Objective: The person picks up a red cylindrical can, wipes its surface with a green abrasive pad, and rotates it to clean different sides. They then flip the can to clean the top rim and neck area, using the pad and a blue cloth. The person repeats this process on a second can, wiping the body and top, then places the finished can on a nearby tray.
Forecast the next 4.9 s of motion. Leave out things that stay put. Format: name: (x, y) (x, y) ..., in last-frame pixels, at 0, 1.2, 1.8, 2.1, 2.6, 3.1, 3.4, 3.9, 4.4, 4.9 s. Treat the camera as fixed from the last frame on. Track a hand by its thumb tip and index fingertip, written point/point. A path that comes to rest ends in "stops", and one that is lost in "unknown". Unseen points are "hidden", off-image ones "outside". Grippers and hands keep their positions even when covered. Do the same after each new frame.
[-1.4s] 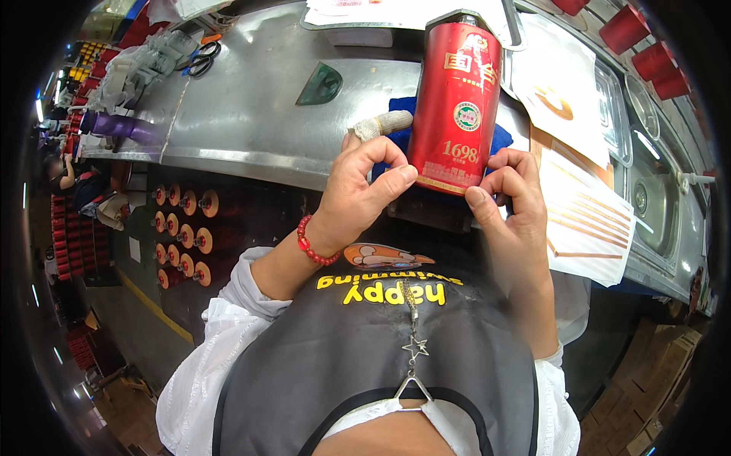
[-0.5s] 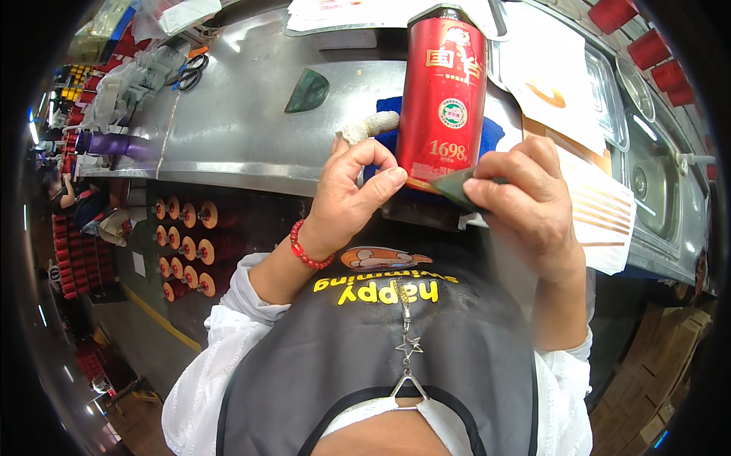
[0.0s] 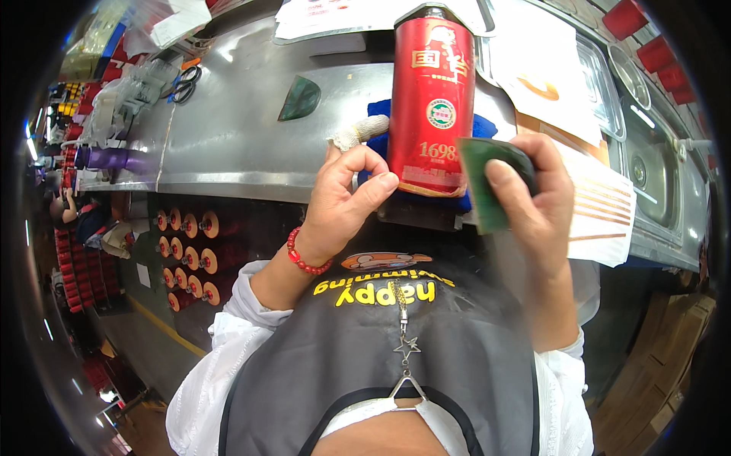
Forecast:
dark green scraper pad: (493, 182) hidden hidden (510, 212) hidden hidden hidden hidden hidden hidden
left hand: (392, 179)/(384, 180) (390, 175)/(383, 182) (389, 178)/(380, 185) (392, 177)/(380, 185) (408, 183)/(385, 186) (409, 186)/(388, 183) stops
right hand: (481, 172)/(487, 160) (488, 197)/(507, 202) (490, 204)/(493, 197) (494, 194)/(490, 200) (460, 195)/(485, 200) (458, 192)/(483, 197) stops

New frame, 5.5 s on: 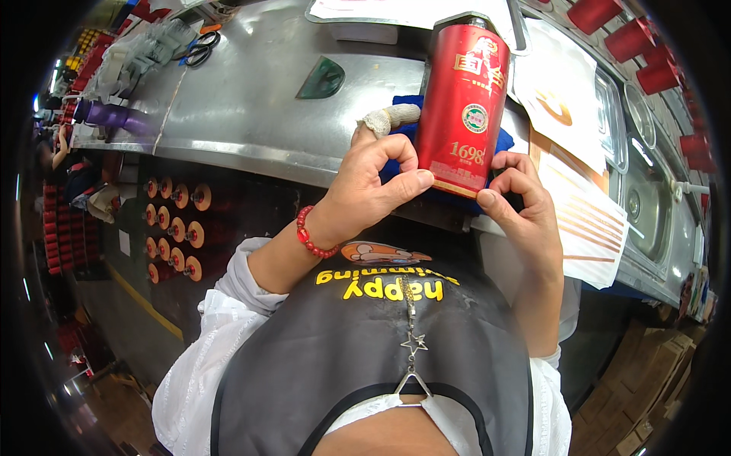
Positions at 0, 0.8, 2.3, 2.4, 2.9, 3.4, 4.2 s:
thin gold decal strip: (456, 189) (456, 189) (468, 191) (467, 191) (465, 188) (471, 193) (460, 191)
left hand: (428, 185)/(408, 178) (418, 177)/(410, 175) (440, 176)/(418, 137) (440, 174)/(420, 135) (413, 211)/(423, 178) (423, 205)/(441, 193) (417, 170)/(411, 118)
right hand: (476, 197)/(491, 202) (482, 197)/(497, 203) (486, 197)/(500, 203) (486, 197)/(500, 204) (491, 196)/(505, 204) (489, 194)/(496, 202) (499, 204)/(512, 212)

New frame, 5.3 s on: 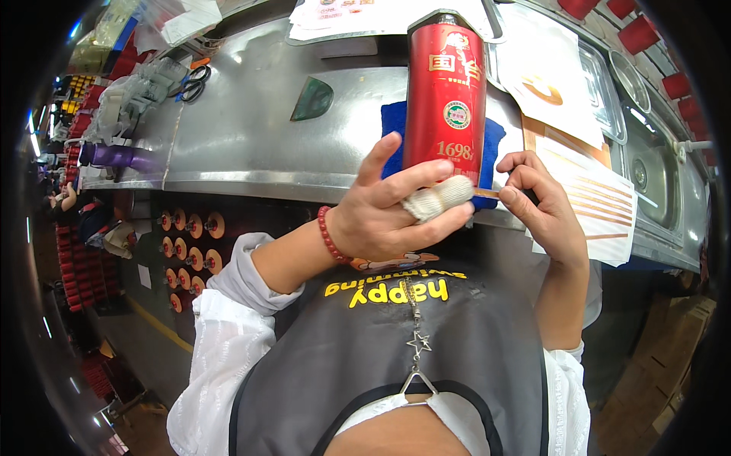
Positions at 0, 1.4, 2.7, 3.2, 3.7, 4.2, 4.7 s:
thin gold decal strip: (482, 193) hidden (473, 192) (453, 187) (459, 189) (474, 190) (445, 185)
left hand: (439, 207)/(465, 208) (452, 202)/(474, 194) (425, 211)/(439, 218) (430, 189)/(434, 162) (444, 191)/(460, 161) (437, 208)/(460, 213) (434, 189)/(433, 136)
right hand: (499, 194)/(510, 202) (496, 194)/(509, 205) (501, 200)/(513, 211) (489, 194)/(501, 203) (485, 194)/(498, 203) (486, 194)/(495, 199) (479, 192)/(491, 197)

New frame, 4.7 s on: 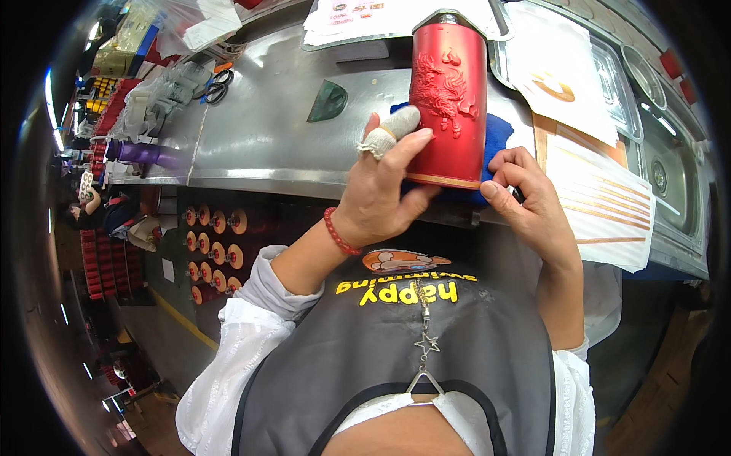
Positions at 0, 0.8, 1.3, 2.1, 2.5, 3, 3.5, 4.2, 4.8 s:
dark green scraper pad: hidden hidden hidden hidden (531, 188) (480, 194) (484, 197) (488, 204) (489, 207)
thin gold decal strip: (448, 181) (461, 185) (458, 184) (457, 185) (475, 187) (437, 182) stops
left hand: (438, 185)/(430, 131) (445, 175)/(406, 103) (441, 173)/(408, 95) (441, 174)/(405, 99) (438, 205)/(460, 211) (449, 190)/(438, 120) (444, 192)/(434, 123) (437, 192)/(422, 131) (451, 193)/(429, 118)
right hand: (484, 188)/(497, 194) (471, 198)/(487, 193) (471, 196)/(487, 193) (481, 204)/(476, 173) (515, 184)/(530, 144) (479, 169)/(481, 165) (484, 175)/(487, 169) (488, 183)/(493, 177) (484, 188)/(489, 180)

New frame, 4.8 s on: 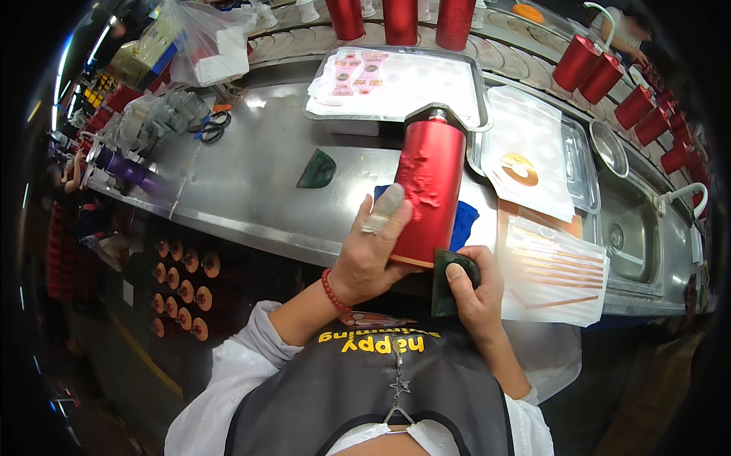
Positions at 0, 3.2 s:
red bottle with gold 1698 label: (427, 190) (223, 261)
left hand: (421, 268)/(410, 205) (242, 258)/(229, 259)

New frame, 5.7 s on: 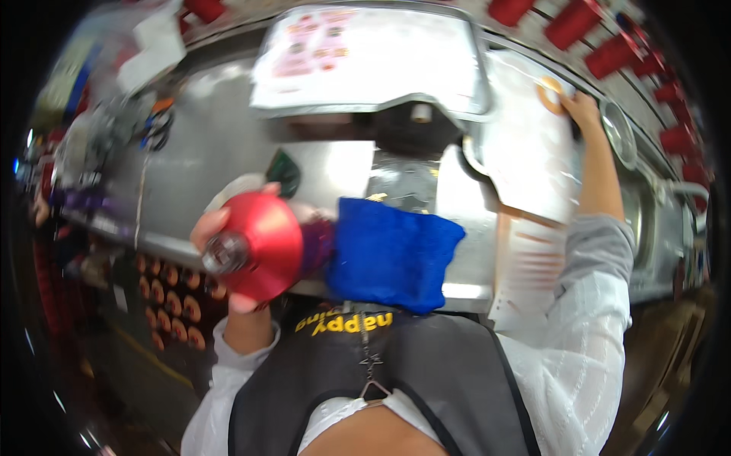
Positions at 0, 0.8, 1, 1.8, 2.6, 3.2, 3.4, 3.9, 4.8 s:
plain red bottle: (263, 245) (283, 240) (281, 237) (249, 263) (251, 228) (254, 219) (254, 215) (256, 210) (257, 205)
gold ring-shaped decal: (552, 95) (540, 80) (484, 90) (264, 233) (261, 216) (263, 207) (263, 202) (265, 196) (267, 192)
left hand: (242, 322)/(220, 202) (319, 281)/(239, 216) (311, 274)/(246, 199) (216, 259)/(227, 200) (235, 251)/(221, 181) (229, 235)/(233, 163) (227, 231)/(233, 160) (225, 220)/(231, 156) (226, 202)/(231, 156)
right hand: (564, 99)/(578, 107) (562, 71)/(557, 77) (507, 71)/(485, 68) (302, 223)/(315, 234) (282, 216)/(283, 162) (280, 202)/(282, 160) (283, 194)/(282, 157) (286, 184)/(285, 153) (279, 193)/(286, 148)

